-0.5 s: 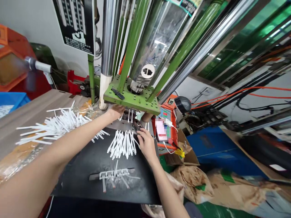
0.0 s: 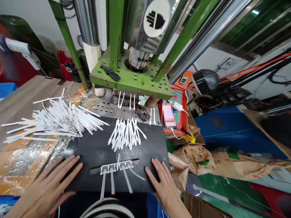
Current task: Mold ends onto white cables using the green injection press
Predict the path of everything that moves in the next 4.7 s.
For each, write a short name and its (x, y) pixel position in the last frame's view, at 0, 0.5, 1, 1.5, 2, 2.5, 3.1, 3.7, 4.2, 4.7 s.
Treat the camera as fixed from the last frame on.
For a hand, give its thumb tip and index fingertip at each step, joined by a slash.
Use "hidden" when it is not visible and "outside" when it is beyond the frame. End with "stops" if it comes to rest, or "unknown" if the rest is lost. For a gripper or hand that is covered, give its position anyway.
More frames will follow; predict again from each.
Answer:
metal cable holder bar: (115, 166) (115, 166) (115, 166) (116, 166) (122, 166) (122, 167) (119, 170) stops
white plastic runner scrap: (117, 166) (117, 166) (117, 166) (117, 166) (124, 150) hidden hidden hidden hidden hidden
bunch of white cables: (120, 180) (120, 180) (120, 180) (120, 180) (120, 180) (120, 180) (147, 136) hidden hidden hidden
white flat cable: hidden hidden hidden hidden hidden hidden hidden hidden (64, 140) (107, 180)
white flat cable: hidden hidden hidden hidden hidden hidden hidden (93, 120) (104, 131) (131, 177)
left hand: (71, 183)/(83, 166) (61, 185)/(85, 163) (66, 183)/(85, 162) (94, 178)/(99, 165) (100, 165)/(104, 166) (101, 171)/(107, 162) (119, 141)/(110, 150) (98, 128)/(98, 131) (75, 129)/(84, 126) (114, 173)/(117, 171)
right hand: (155, 184)/(146, 169) (160, 184)/(146, 167) (160, 185)/(145, 168) (135, 170)/(132, 159) (136, 132)/(128, 130) (187, 171)/(185, 162) (145, 136)/(146, 141) (110, 126)/(110, 129) (124, 142)/(120, 142) (127, 173)/(123, 172)

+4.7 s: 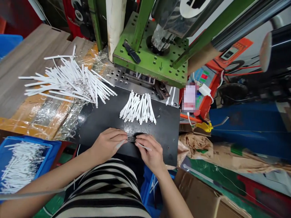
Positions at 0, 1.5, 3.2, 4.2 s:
bunch of white cables: hidden hidden (149, 72) (137, 149)
white flat cable: (121, 144) (130, 149) (130, 149) hidden
white flat cable: hidden (108, 136) (118, 144) hidden
white flat cable: hidden (155, 147) (143, 150) hidden
left hand: (126, 141)/(128, 140) (115, 137)/(119, 138) (143, 62)/(143, 53) unknown
right hand: (137, 143)/(134, 142) (143, 144)/(141, 144) (164, 64)/(161, 55) (160, 144)/(147, 133)

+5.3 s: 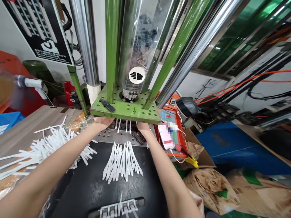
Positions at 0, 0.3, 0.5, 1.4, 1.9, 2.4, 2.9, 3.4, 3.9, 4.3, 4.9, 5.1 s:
metal cable holder bar: (117, 208) (117, 208) (117, 208) (117, 208) (117, 208) (117, 208) (114, 208) (117, 210) (120, 211) (116, 214) stops
white plastic runner scrap: (120, 208) (120, 208) (120, 208) (120, 208) (120, 208) (120, 208) (118, 208) (181, 190) hidden hidden hidden hidden
bunch of white cables: (124, 215) (124, 215) (124, 215) (124, 215) (124, 215) (124, 215) (124, 215) outside outside (126, 161) hidden hidden
white flat cable: hidden hidden hidden hidden hidden hidden hidden hidden hidden hidden (80, 138) (85, 144)
left hand: (115, 121)/(116, 115) (111, 122)/(118, 119) (113, 122)/(120, 121) outside/(76, 204) outside/(74, 205) outside/(78, 205) (91, 212)/(97, 207) unknown
right hand: (136, 119)/(133, 114) (128, 117)/(126, 114) (129, 119)/(125, 116) outside/(148, 204) outside/(149, 205) outside/(148, 208) (132, 199)/(127, 209) (189, 185)/(184, 178) outside/(131, 214) (132, 157)/(136, 166) (91, 141)/(91, 142) (103, 147)/(100, 148)

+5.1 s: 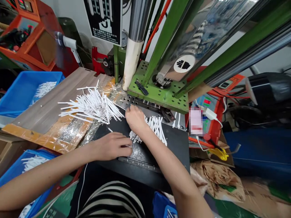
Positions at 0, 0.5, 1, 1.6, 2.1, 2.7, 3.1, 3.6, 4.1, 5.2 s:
metal cable holder bar: hidden hidden hidden hidden hidden hidden hidden hidden (160, 104) (146, 155)
metal cable holder bar: (139, 163) (139, 163) (139, 163) (139, 163) (139, 163) (139, 163) (140, 163) (140, 163) (140, 163) (141, 106)
white plastic runner scrap: hidden hidden hidden hidden hidden hidden (155, 92) (155, 92) (160, 103) (147, 155)
white flat cable: (151, 99) (151, 99) (151, 99) (151, 99) (151, 99) (151, 99) (151, 99) (150, 98) (160, 110) (158, 169)
white flat cable: (158, 101) (158, 101) (158, 101) (158, 101) (158, 101) (158, 101) (158, 101) (157, 100) (172, 113) (172, 172)
white flat cable: (148, 98) (148, 98) (148, 98) (148, 98) (148, 98) (148, 98) (148, 98) (146, 96) (155, 108) (149, 163)
white flat cable: (163, 103) (163, 103) (163, 103) (163, 103) (163, 103) (163, 103) (163, 103) (162, 101) (179, 114) (181, 175)
white flat cable: (110, 130) (131, 170) (142, 175) (142, 175) (142, 175) (142, 175) (142, 175) (142, 175) (142, 175) (138, 108)
white flat cable: (119, 107) (158, 175) (152, 182) (152, 182) (152, 182) (152, 182) (152, 182) (152, 182) (152, 182) (148, 112)
white flat cable: hidden hidden hidden hidden (116, 130) (126, 171) (133, 180) (134, 172) (134, 172) (128, 108)
white flat cable: hidden hidden hidden (120, 106) (172, 172) (161, 180) (156, 182) (156, 180) (156, 180) (154, 114)
left hand: (128, 147)/(128, 151) (135, 164)/(140, 163) (135, 164)/(139, 162) (107, 118)/(105, 117) (122, 140)/(121, 138) (132, 163)/(137, 163) (132, 162)/(136, 165) unknown
right hand: (132, 114)/(128, 114) (148, 169)/(146, 167) (153, 169)/(141, 167) (119, 114)/(120, 114) (156, 168)/(153, 167) (153, 171)/(150, 171) (155, 173)/(149, 172) (168, 95)/(168, 86) (176, 115)/(170, 105) (157, 114)/(152, 108)

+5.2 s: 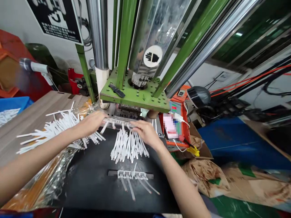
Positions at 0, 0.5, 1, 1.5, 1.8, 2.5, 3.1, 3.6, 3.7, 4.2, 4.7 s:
metal cable holder bar: (130, 174) (130, 174) (130, 174) (130, 174) (130, 174) (130, 174) (130, 174) (126, 184) (127, 182) (127, 182) (132, 182)
white plastic runner scrap: (132, 174) (132, 174) (132, 174) (132, 174) (132, 174) (132, 174) (132, 174) (128, 184) (128, 172) (192, 194) hidden
white flat cable: (114, 125) (126, 113) (126, 113) (126, 113) (126, 113) (126, 113) hidden hidden hidden hidden hidden
white flat cable: (123, 128) (131, 115) (132, 115) (132, 115) (132, 115) (132, 115) hidden hidden hidden hidden hidden
white flat cable: (105, 127) (122, 113) (122, 113) (122, 113) (122, 113) (122, 113) hidden hidden hidden hidden hidden
white flat cable: (130, 128) (135, 115) (136, 115) (136, 115) (136, 115) (136, 115) hidden hidden hidden hidden hidden
right hand: (133, 127)/(128, 123) (143, 106)/(144, 99) unknown

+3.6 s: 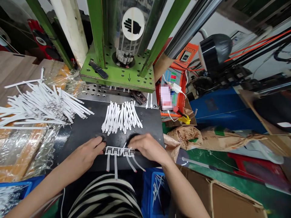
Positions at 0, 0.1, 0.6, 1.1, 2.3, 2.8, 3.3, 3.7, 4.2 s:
white plastic runner scrap: (121, 151) (121, 142) (177, 151) hidden hidden hidden hidden hidden hidden
white flat cable: hidden hidden hidden hidden (56, 107) (98, 164) (112, 169) stops
white flat cable: hidden hidden hidden hidden (95, 117) (135, 154) (127, 165) stops
white flat cable: hidden hidden hidden hidden hidden (94, 111) (94, 111) (91, 110) (139, 141)
left hand: (99, 148)/(104, 149) (98, 148)/(105, 148) (99, 153)/(103, 144) (112, 152)/(116, 153) (84, 119)/(87, 121) (103, 150)/(109, 149) (113, 157)/(117, 154) (89, 118)/(93, 118) (90, 129)/(94, 130)
right hand: (130, 144)/(123, 153) (127, 128)/(118, 133) (186, 152)/(187, 146) (132, 148)/(126, 149) (114, 125)/(111, 126) (125, 152)/(122, 153) (127, 145)/(116, 148) (104, 118)/(105, 118) (133, 144)/(130, 146)

